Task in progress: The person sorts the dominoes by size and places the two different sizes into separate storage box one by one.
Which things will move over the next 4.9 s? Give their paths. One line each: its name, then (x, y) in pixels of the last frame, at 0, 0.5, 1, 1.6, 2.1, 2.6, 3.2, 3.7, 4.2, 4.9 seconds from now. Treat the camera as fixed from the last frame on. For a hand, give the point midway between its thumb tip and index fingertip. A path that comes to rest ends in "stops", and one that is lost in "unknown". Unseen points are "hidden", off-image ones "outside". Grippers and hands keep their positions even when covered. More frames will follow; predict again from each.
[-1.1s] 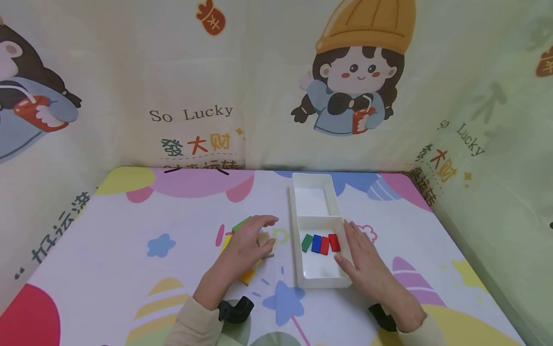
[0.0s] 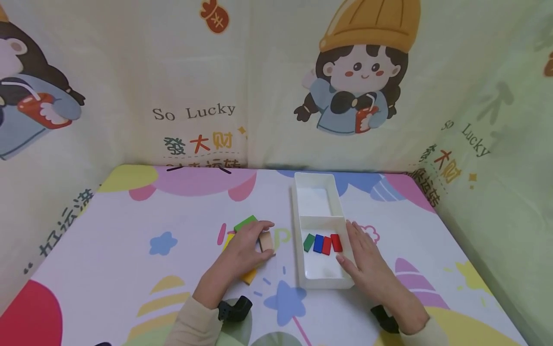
natural wood domino: (266, 242) (268, 244) (270, 243) (272, 242) (273, 240) (277, 233) (287, 222) (293, 213) (298, 206) (320, 200)
left hand: (272, 241) (271, 245) (273, 244) (274, 242) (276, 240) (279, 234) (291, 223) (297, 215) (302, 208) (324, 202)

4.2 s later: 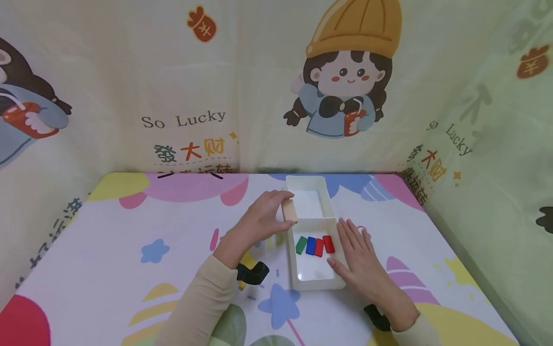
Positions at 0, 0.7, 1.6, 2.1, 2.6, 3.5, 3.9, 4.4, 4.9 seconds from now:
natural wood domino: (289, 210) (311, 203) (320, 207) (317, 213) stops
left hand: (294, 211) (316, 204) (325, 206) (328, 208) (320, 201) (285, 208) (275, 215) (258, 220) (247, 225)

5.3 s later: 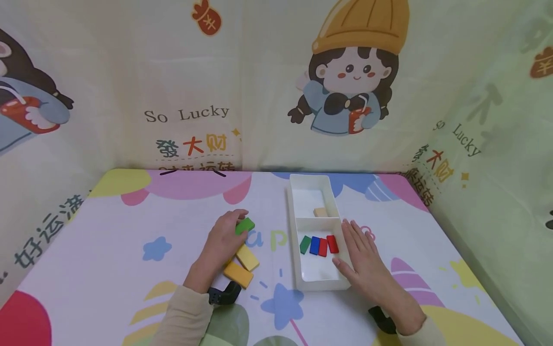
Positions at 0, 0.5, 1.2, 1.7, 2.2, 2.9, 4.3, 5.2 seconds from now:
light green domino: (245, 226) (247, 228) (250, 229) (253, 228) (256, 229) (261, 228) (292, 204) (310, 204)
left hand: (246, 223) (253, 224) (254, 229) (256, 229) (259, 229) (265, 227) (295, 204) (314, 204)

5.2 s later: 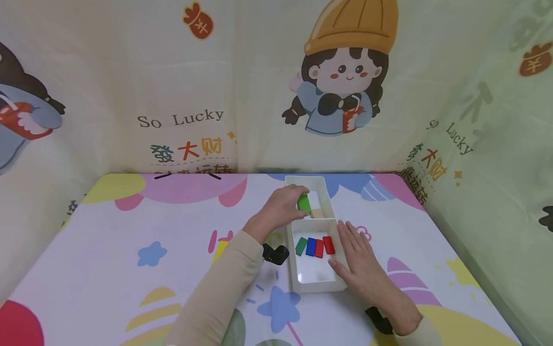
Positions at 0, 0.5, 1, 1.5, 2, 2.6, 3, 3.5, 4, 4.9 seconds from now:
left hand: (309, 204) (310, 207) (312, 208) (315, 207) (305, 201) (280, 204) (269, 213) (249, 225) (241, 232) (238, 240)

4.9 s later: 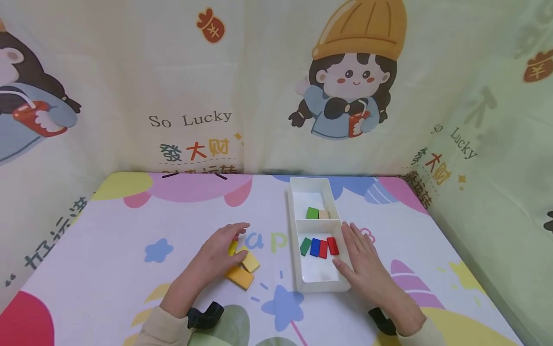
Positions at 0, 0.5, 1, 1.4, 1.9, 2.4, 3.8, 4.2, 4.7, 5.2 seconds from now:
bright yellow domino: (232, 248) (232, 248) (229, 248) (230, 246) (233, 244) (235, 243) (248, 223) (266, 214) (285, 204) (303, 204)
left hand: (245, 240) (241, 247) (234, 248) (236, 246) (237, 245) (239, 246) (252, 225) (272, 215) (292, 206) (309, 205)

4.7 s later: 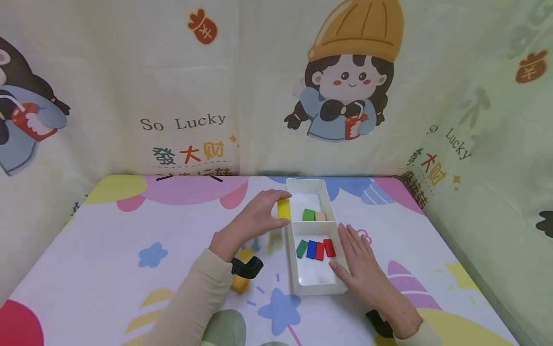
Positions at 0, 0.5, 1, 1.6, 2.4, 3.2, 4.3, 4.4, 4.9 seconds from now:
bright yellow domino: (283, 209) (301, 208) (301, 210) (299, 213) (297, 218) stops
left hand: (290, 210) (307, 209) (307, 211) (307, 213) (284, 214) (262, 236) (254, 261) stops

